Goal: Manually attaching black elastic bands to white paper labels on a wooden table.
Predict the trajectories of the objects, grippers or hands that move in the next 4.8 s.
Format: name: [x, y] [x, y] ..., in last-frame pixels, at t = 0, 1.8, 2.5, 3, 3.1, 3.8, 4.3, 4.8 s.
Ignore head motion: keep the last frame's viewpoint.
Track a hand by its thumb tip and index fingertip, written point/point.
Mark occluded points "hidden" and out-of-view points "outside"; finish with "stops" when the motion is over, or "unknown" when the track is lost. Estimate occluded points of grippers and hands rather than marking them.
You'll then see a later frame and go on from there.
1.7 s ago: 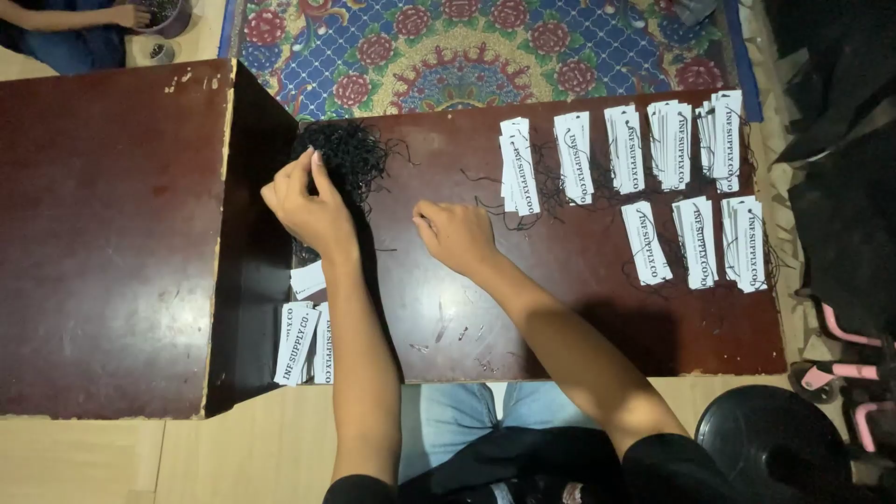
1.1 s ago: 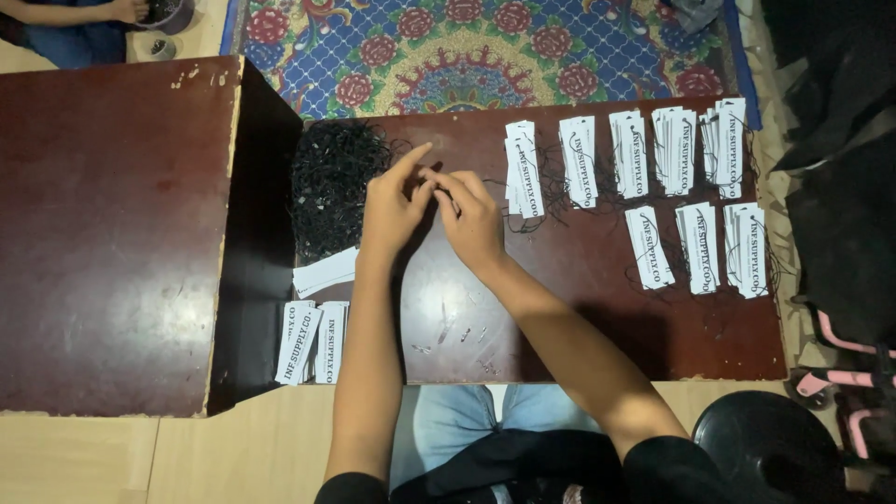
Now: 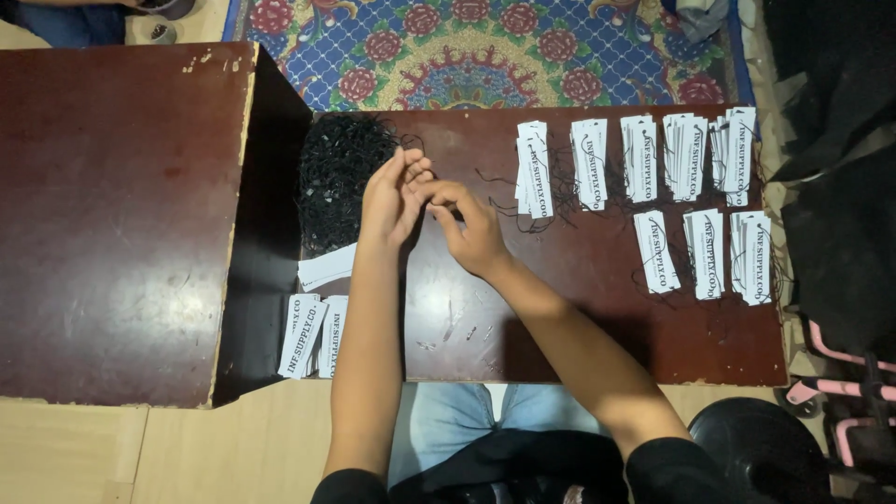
white paper label: [329, 266] [359, 221] [479, 209] [479, 206] [481, 205] [480, 208] [482, 210] [464, 216]
black elastic band: [424, 200] hidden hidden [469, 172] [470, 173] [470, 177] [476, 172] [468, 176]
left hand: [402, 150]/[417, 155] [437, 163]/[445, 156] [444, 162]/[450, 178] [476, 176]/[480, 168] [477, 175]/[481, 170] [477, 181]/[482, 175] [469, 177]/[483, 182] [459, 166]/[466, 163]
right hand: [430, 202]/[432, 203] [404, 211]/[391, 208] [479, 179]/[484, 158] [479, 175]/[485, 163] [478, 176]/[480, 168] [476, 179]/[477, 171] [484, 174]/[482, 173] [481, 176]/[476, 181]

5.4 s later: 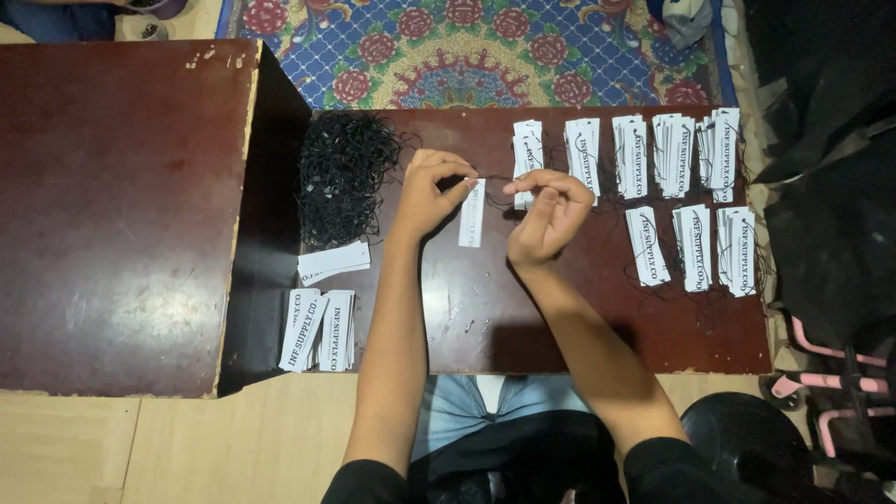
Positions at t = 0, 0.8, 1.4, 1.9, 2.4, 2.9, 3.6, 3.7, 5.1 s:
white paper label: [473, 213] [451, 168] [469, 166] [645, 246] stops
black elastic band: [491, 179] [427, 150] [457, 150] [649, 231] stops
left hand: [473, 182]/[477, 175] [422, 144]/[421, 142] [423, 142]/[431, 139] [416, 139]/[422, 138] [417, 140]/[423, 138] [418, 140]/[424, 138] [416, 139]/[421, 137] [391, 142]/[396, 137] [334, 159]/[330, 149]
right hand: [557, 190]/[551, 182] [478, 194]/[475, 198] [475, 188]/[482, 176] [650, 268]/[669, 263] [642, 264]/[665, 249] [638, 259]/[652, 257] [460, 223]/[455, 221] [447, 204]/[443, 201] [440, 193]/[436, 193]

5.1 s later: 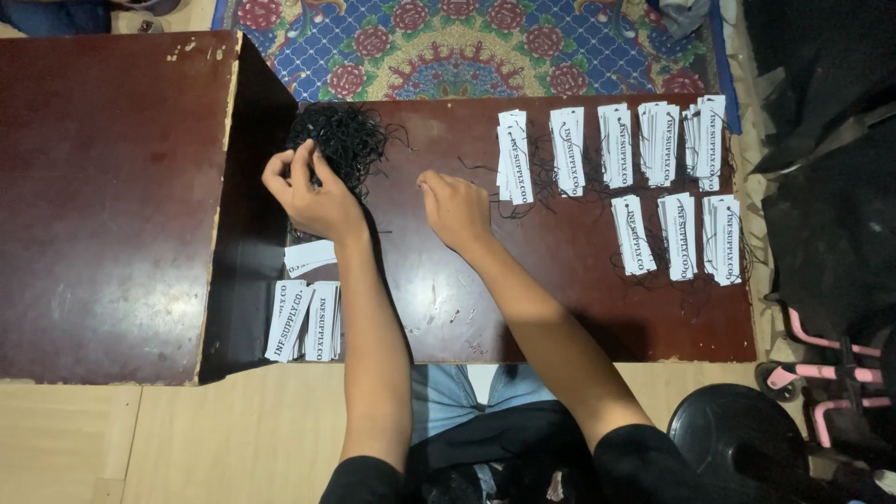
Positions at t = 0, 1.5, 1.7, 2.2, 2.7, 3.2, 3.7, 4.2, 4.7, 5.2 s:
white paper label: [315, 256] [315, 256] [315, 256] [315, 256] [315, 256] [315, 256] [315, 256] [316, 258] [317, 225] [447, 177]
black elastic band: [309, 146] [427, 162] [429, 162] [455, 163] [435, 163] [445, 161] [459, 160] [458, 164] [460, 163] [460, 155]
left hand: [317, 152]/[312, 142] [429, 148]/[443, 147] [429, 152]/[442, 147] [428, 163]/[430, 184] [331, 148]/[349, 160] [428, 149]/[432, 140] [456, 158]/[460, 154] [445, 158]/[452, 153] [448, 158]/[458, 149] [456, 154]/[461, 143]
right hand: [425, 185]/[421, 186] [429, 170]/[432, 175] [432, 171]/[435, 175] [480, 153]/[477, 153] [472, 154]/[473, 159] [456, 172]/[454, 171] [352, 261]/[345, 250] [353, 257]/[351, 257] [361, 229]/[352, 227] [479, 174]/[484, 159]

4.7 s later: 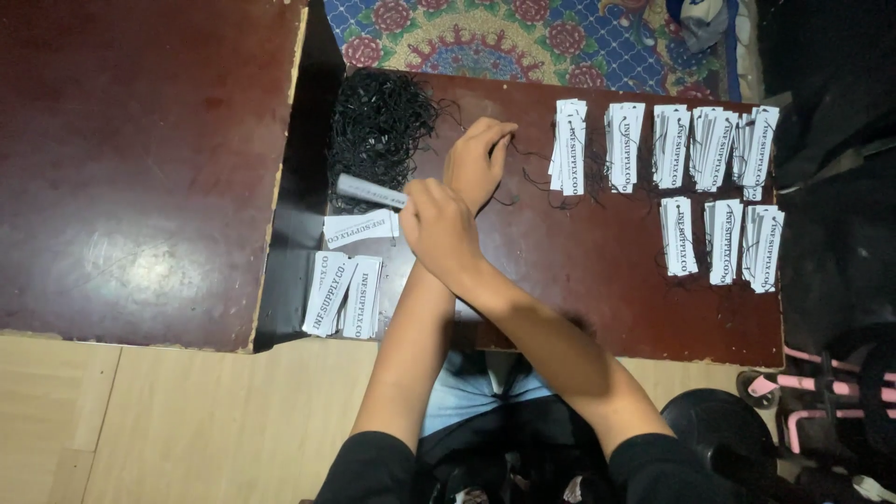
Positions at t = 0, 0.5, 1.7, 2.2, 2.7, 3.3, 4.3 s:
white paper label: [374, 192] [510, 156] [535, 182] [538, 185] [530, 185] [505, 140] [716, 240]
black elastic band: [519, 144] [524, 135] [532, 146] [531, 145] [534, 149] [492, 120] [727, 225]
left hand: [508, 137]/[519, 129] [519, 134]/[528, 122] [529, 153]/[534, 147] [531, 152]/[535, 148] [529, 146]/[532, 146] [473, 115]/[474, 112] [454, 101]/[476, 108]
right hand: [416, 201]/[406, 198] [540, 157]/[548, 142] [538, 148]/[544, 142] [538, 150]/[539, 140] [545, 149]/[541, 150] [522, 193]/[517, 194] [688, 258]/[725, 260]

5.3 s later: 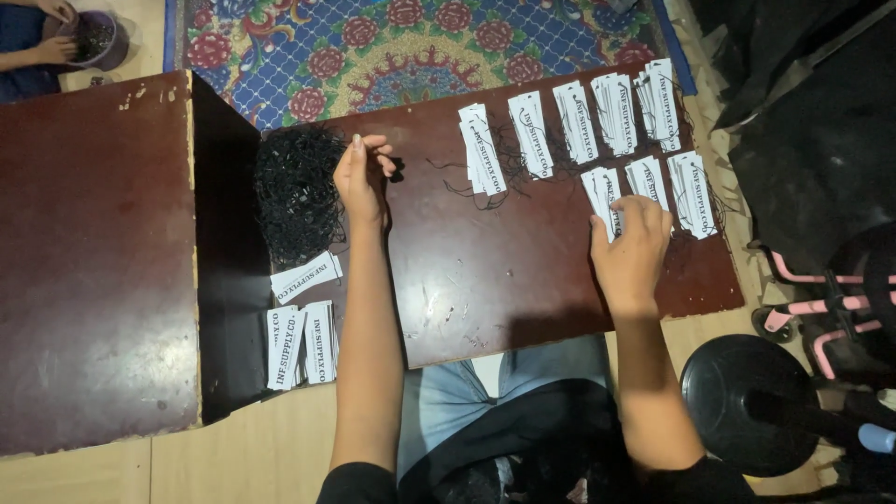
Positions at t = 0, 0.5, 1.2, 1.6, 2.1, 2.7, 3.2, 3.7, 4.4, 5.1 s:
black elastic band: hidden hidden [360, 148] [360, 148] [382, 174] [389, 177] [400, 182] [401, 208] [418, 179] [412, 178]
left hand: [355, 138]/[382, 138] [353, 137]/[381, 137] [298, 158]/[343, 156] [292, 162]/[345, 155] [289, 163]/[347, 154] [287, 165]/[334, 155] [294, 160]/[335, 155] [320, 154]/[339, 159] [340, 147]/[372, 149] [358, 144]/[388, 167]
right hand: [598, 220]/[613, 210] [598, 214]/[610, 211] [399, 215]/[391, 191] [395, 186]/[385, 165] [404, 181]/[406, 181] [447, 169]/[435, 186] [453, 181]/[442, 193] [445, 223]/[441, 226] [466, 182]/[462, 183] [447, 161]/[445, 164]

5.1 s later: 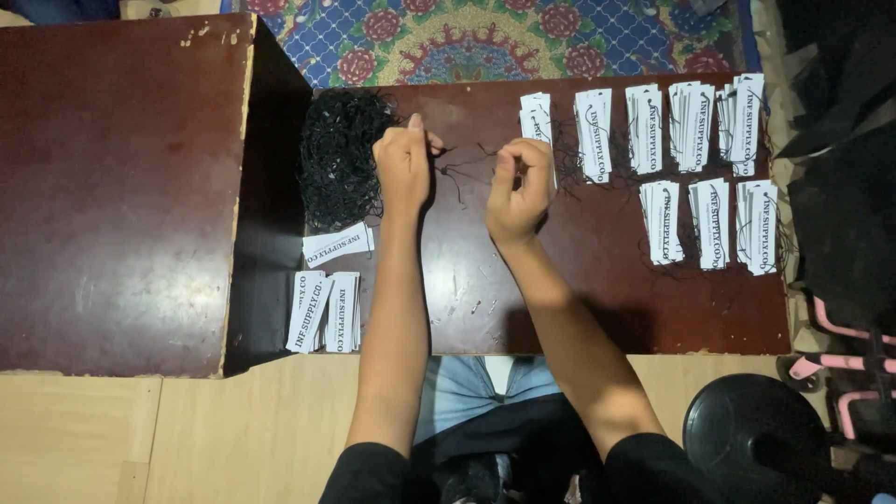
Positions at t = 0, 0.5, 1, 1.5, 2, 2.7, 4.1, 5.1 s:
white paper label: [336, 244] [336, 244] [336, 244] [336, 244] [336, 244] [336, 244] [479, 150] [491, 173]
black elastic band: [469, 162] [486, 155] [489, 152] [478, 148] [482, 152] [481, 147] [470, 127] [471, 141]
left hand: [417, 117]/[441, 146] [427, 122]/[423, 164] [386, 112]/[366, 110] [410, 117]/[415, 127] [484, 150]/[490, 146] [468, 130]/[470, 123] [468, 128]/[471, 122] [479, 142]/[484, 134]
right hand: [511, 150]/[507, 154] [572, 158]/[566, 156] [561, 173]/[556, 169] [489, 154]/[488, 158] [495, 134]/[495, 160] [349, 235]/[355, 236] [487, 157]/[495, 132] [491, 153]/[499, 127]

